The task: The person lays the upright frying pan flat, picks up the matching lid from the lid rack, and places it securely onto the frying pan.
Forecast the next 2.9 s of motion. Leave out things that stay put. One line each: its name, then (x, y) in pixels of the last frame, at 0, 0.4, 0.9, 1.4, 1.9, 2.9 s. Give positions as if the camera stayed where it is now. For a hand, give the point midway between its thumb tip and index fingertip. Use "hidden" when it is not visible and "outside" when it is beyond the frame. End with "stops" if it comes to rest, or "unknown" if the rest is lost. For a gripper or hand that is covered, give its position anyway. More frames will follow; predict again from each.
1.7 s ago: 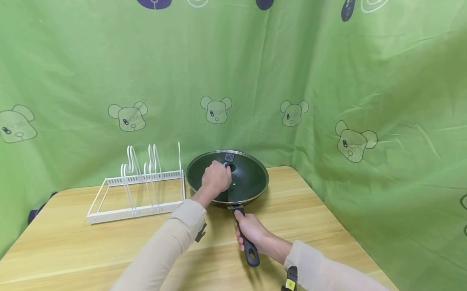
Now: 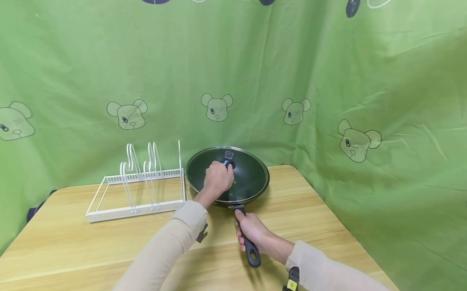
left hand: (236, 166) (237, 166) (236, 166) (236, 165) (234, 169) (213, 165)

